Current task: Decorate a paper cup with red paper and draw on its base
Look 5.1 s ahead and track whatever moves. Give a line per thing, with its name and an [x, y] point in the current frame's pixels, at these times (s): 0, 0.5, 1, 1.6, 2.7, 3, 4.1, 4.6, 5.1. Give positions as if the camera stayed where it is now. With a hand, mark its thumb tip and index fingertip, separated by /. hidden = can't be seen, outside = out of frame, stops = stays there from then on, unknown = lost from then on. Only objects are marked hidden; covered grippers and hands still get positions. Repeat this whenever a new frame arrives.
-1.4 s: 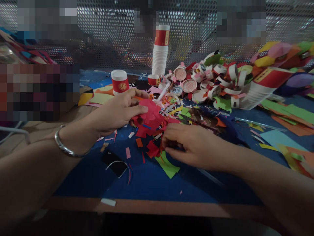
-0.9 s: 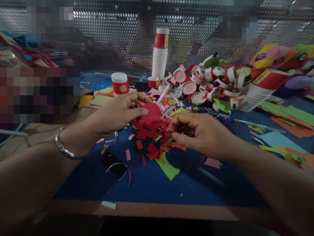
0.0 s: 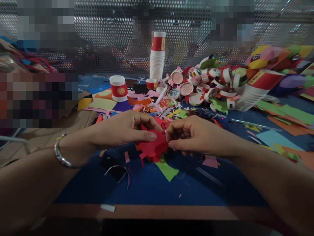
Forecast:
paper cup base with red paper: [154, 143] [155, 143] [156, 142] [159, 129] [159, 120] [158, 120] [154, 120] stops
blue hot glue gun: [227, 132] [227, 132] [227, 132] [227, 132] [227, 132] [227, 132] [227, 132] [244, 136] [268, 119]
left hand: [160, 137]/[162, 135] [159, 136]/[161, 133] [159, 137]/[160, 131] [155, 136]/[159, 115] [155, 118]/[151, 103] [154, 120]/[149, 107] [149, 113]/[145, 102] [149, 114]/[145, 102] [151, 116]/[148, 105]
right hand: [169, 147]/[170, 147] [163, 147]/[170, 145] [162, 145]/[174, 143] [164, 132]/[175, 133] [166, 119]/[175, 124] [165, 121]/[173, 127] [220, 117]/[219, 125] [241, 144]/[247, 141] [261, 128]/[276, 136]

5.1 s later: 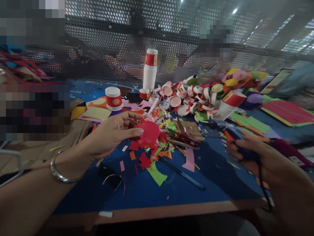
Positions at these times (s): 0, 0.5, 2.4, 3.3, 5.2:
paper cup base with red paper: [148, 134] [147, 132] [152, 139] [150, 138] [149, 135]
blue hot glue gun: [233, 135] [218, 121] [194, 132] [196, 133] [191, 137]
left hand: [146, 131]/[143, 119] [144, 132]/[143, 123] [149, 140]/[148, 132] [149, 137]/[146, 130] [147, 134]/[145, 126]
right hand: [229, 140]/[239, 147] [212, 120]/[209, 129] [186, 141]/[178, 139] [186, 142]/[182, 143] [187, 143]/[188, 150]

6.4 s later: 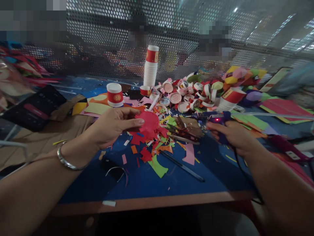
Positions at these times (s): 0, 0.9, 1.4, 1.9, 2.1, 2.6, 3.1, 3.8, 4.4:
paper cup base with red paper: [149, 123] [145, 117] [144, 118] [147, 119] [147, 122] [146, 119] [144, 115] [149, 127] [151, 128]
blue hot glue gun: [219, 122] [210, 137] stops
small red paper piece: hidden [148, 156] [147, 157] [150, 140] [149, 138] [150, 134] [151, 134] hidden hidden
left hand: [145, 122]/[144, 114] [141, 118]/[139, 110] [140, 118]/[138, 111] [143, 119]/[140, 114] [146, 120]/[143, 115] [141, 117]/[141, 112] [140, 114]/[140, 110] [148, 123]/[145, 115] [149, 126]/[146, 116]
right hand: [203, 123]/[215, 133] [153, 157]/[153, 154] [150, 150]/[149, 152] [151, 141]/[155, 145] [150, 140]/[154, 143] [150, 135]/[156, 137] [154, 132]/[159, 135] [157, 127]/[161, 133] [155, 129]/[161, 134]

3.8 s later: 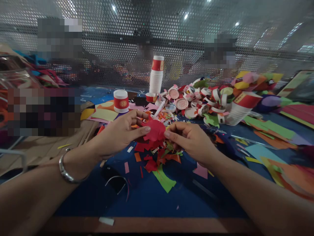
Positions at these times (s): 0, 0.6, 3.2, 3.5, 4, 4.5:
paper cup base with red paper: [155, 132] [157, 133] [153, 123] [152, 123] [153, 123] [150, 122]
left hand: [153, 127]/[150, 119] [155, 131]/[151, 121] [147, 123]/[145, 112] [148, 124]/[146, 112] [148, 123]/[146, 112] [146, 121]/[144, 110]
right hand: [163, 132]/[167, 139] [160, 134]/[168, 140] [167, 185]/[161, 196] [156, 164]/[157, 160] [157, 161]/[157, 163] [159, 157]/[159, 160]

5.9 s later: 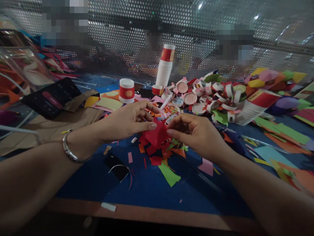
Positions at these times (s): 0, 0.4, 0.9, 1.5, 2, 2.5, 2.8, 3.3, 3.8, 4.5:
paper cup base with red paper: [156, 133] [157, 134] [158, 134] [161, 130] [163, 120] [167, 122] [165, 123] [158, 115] [159, 112] [145, 93]
left hand: [158, 127]/[159, 115] [157, 129]/[160, 116] [157, 131]/[160, 115] [157, 127]/[159, 111] [154, 124]/[161, 122] [152, 121]/[164, 125] [153, 114]/[156, 103] [159, 118]/[157, 114] [161, 116]/[158, 111] [146, 94]/[151, 92]
right hand: [167, 132]/[168, 131] [166, 134]/[168, 131] [165, 134]/[167, 130] [174, 115]/[176, 120] [179, 110]/[178, 120] [173, 115]/[174, 117] [172, 118]/[174, 116] [172, 117]/[175, 114] [164, 127]/[166, 134] [168, 128]/[167, 128]

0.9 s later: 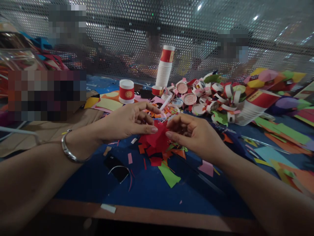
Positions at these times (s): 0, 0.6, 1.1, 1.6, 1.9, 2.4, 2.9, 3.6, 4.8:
paper cup base with red paper: [158, 135] [161, 131] [162, 121] [167, 122] [164, 124] [158, 116] [159, 113] [145, 94] [140, 88]
left hand: [157, 132]/[160, 115] [157, 127]/[159, 112] [153, 125]/[161, 123] [152, 122]/[164, 126] [153, 114]/[155, 104] [159, 119]/[157, 115] [161, 117]/[158, 112] [146, 95]/[151, 93] [142, 90]/[139, 88]
right hand: [165, 135]/[167, 131] [174, 116]/[175, 121] [178, 110]/[177, 120] [172, 116]/[174, 118] [172, 119]/[174, 116] [172, 118]/[175, 114] [164, 127]/[166, 135] [168, 128]/[166, 129] [195, 169]/[185, 163]

